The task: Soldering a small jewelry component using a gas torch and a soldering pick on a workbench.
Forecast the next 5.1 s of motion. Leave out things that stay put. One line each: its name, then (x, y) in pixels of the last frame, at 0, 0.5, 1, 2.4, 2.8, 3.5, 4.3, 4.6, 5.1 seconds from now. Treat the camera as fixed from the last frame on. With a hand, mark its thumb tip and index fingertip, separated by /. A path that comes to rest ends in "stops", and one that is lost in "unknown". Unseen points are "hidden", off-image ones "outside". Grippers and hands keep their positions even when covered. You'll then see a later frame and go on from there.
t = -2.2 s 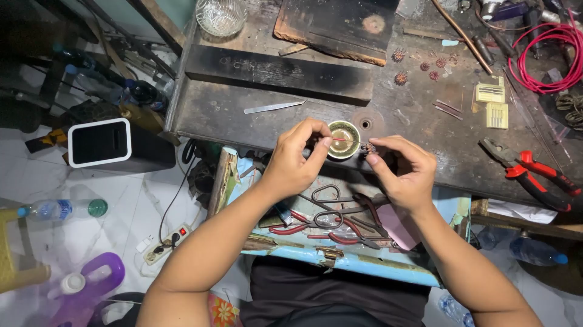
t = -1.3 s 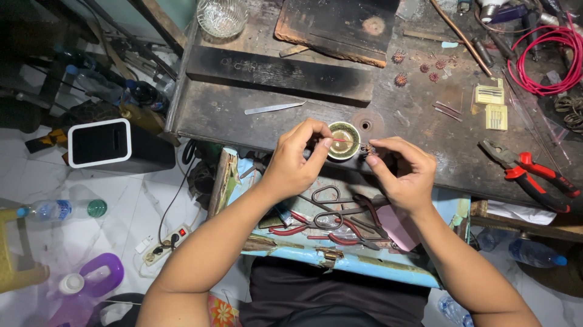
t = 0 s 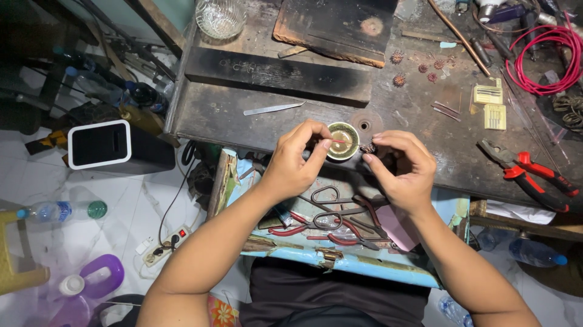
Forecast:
left hand: (327, 139)/(329, 137) (328, 140)/(331, 138) (328, 140)/(330, 137) (327, 140)/(330, 138) (320, 140)/(319, 141) (320, 140)/(320, 140) (327, 139)/(330, 138) (327, 140)/(330, 138) (317, 138)/(317, 137)

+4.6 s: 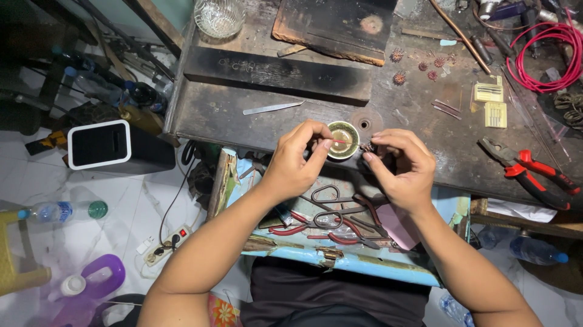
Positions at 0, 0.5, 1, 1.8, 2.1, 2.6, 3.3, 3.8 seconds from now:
small copper jewelry piece: (367, 146) (370, 147) (372, 149) (358, 166) (342, 128) (320, 73) (324, 76) (325, 76)
left hand: (327, 139)/(330, 137) (317, 138)/(317, 136) (331, 146)/(328, 124) (356, 173)/(359, 156) (334, 125)/(332, 108) (319, 83)/(320, 67) (323, 86)/(322, 70) (314, 87)/(315, 64)
right hand: (365, 151)/(375, 142) (366, 152)/(377, 140) (369, 154)/(378, 143) (356, 171)/(365, 160) (369, 151)/(381, 139) (367, 149)/(373, 140) (370, 150)/(375, 140) (331, 205)/(333, 195)

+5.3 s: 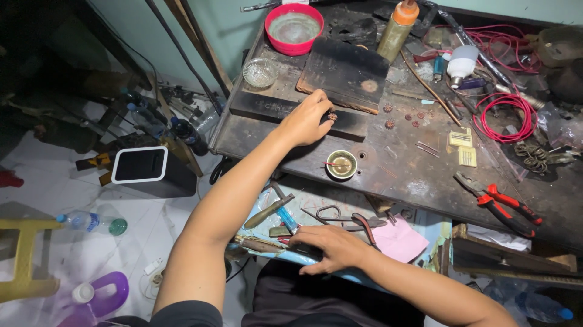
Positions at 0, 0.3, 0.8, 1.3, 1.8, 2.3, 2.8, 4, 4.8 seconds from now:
light blue tool drawer: (335, 233) (335, 233) (336, 229) (338, 212) (333, 205) (341, 208) stops
metal gas torch: hidden hidden hidden hidden hidden (164, 150) (247, 166) (360, 181) (347, 182)
blue lighter: (287, 218) (287, 218) (287, 218) (287, 218) (287, 218) (287, 218) (287, 218) (331, 137) (348, 133)
left hand: (332, 121)/(331, 111) (331, 122)/(330, 111) (286, 103)/(288, 95) (171, 101)/(172, 99) (209, 103)/(211, 103) (168, 180)/(176, 177) (263, 190)/(272, 190) (331, 111)/(345, 134) (346, 113)/(354, 133)
right hand: (299, 272)/(292, 245) (299, 270)/(292, 244) (296, 261)/(293, 240) (304, 229)/(307, 213) (302, 226)/(308, 207) (293, 235)/(287, 211) (277, 229)/(285, 242) (346, 218)/(369, 182) (333, 220)/(356, 179)

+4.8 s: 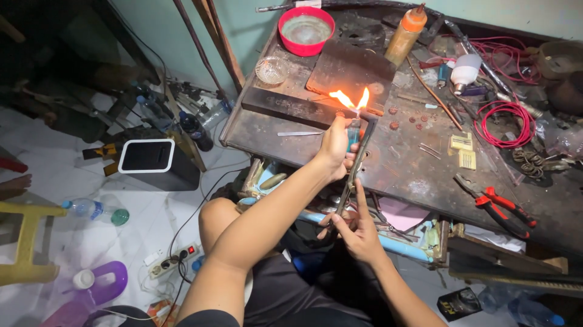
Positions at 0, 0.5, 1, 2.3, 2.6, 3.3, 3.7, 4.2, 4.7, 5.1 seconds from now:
metal gas torch: (351, 182) (340, 180) (302, 159) (308, 152) (295, 158) (303, 166) (293, 156) (298, 151) (299, 149) (305, 165)
left hand: (352, 115)/(359, 135) (325, 177)/(311, 179) (297, 172)/(295, 155) (304, 161)/(307, 149) (291, 167)/(293, 155) (298, 177)/(301, 166) (289, 164)/(291, 151) (293, 160)/(296, 148) (295, 159)/(297, 145) (298, 174)/(303, 162)
right hand: (336, 218)/(359, 179) (322, 215)/(344, 173) (319, 214)/(334, 167) (407, 154)/(409, 148) stops

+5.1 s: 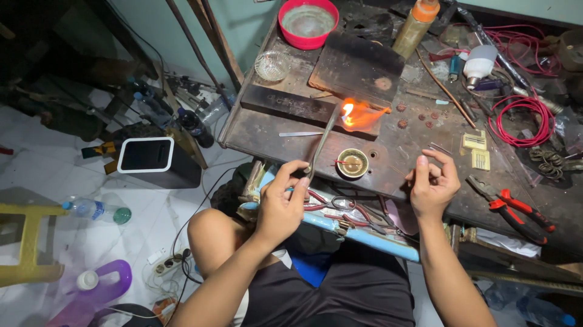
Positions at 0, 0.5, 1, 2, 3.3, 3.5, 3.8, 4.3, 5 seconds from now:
metal gas torch: (310, 170) (299, 148) (308, 179) (307, 182) (295, 167) (313, 178) (316, 163) (297, 159) (314, 176)
left hand: (302, 180)/(307, 167) (295, 157)/(296, 142) (302, 188)/(305, 174) (301, 190)/(304, 176) (290, 177)/(292, 162) (306, 188)/(310, 174) (313, 175)/(315, 160) (295, 169)/(295, 157) (309, 184)/(313, 172)
right hand: (422, 155)/(423, 151) (423, 156)/(423, 151) (423, 156)/(423, 151) (424, 156)/(424, 151) (388, 174)/(385, 177) (317, 238)/(313, 227) (283, 251)/(282, 245) (281, 253)/(287, 249) (288, 261)/(292, 249)

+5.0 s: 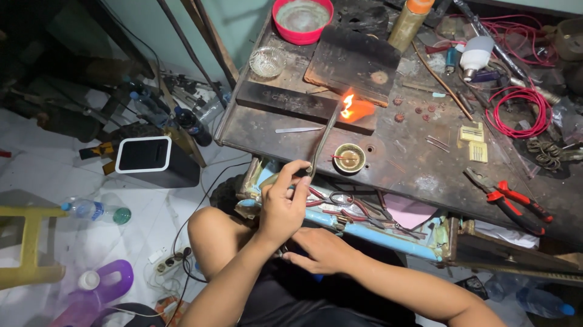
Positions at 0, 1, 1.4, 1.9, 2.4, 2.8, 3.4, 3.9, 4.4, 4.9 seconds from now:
metal gas torch: (311, 170) (307, 170) (303, 148) (293, 163) (311, 175) (325, 175) (324, 177) (300, 132) (281, 137) (320, 173)
left hand: (305, 178)/(309, 166) (302, 179)/(305, 165) (297, 160)/(301, 146) (287, 173)/(289, 159) (304, 183)/(309, 170) (314, 193)/(327, 183) (317, 186)/(325, 175) (293, 143)/(298, 128) (278, 146)/(279, 131) (314, 182)/(320, 169)
right hand: (287, 256)/(290, 245) (286, 257)/(293, 243) (339, 182)/(338, 175) (416, 139)/(415, 140) (423, 140)/(422, 141) (423, 141)/(423, 141) (425, 142)/(424, 142) (434, 145)/(429, 138) (437, 148)/(431, 139) (439, 150)/(434, 139)

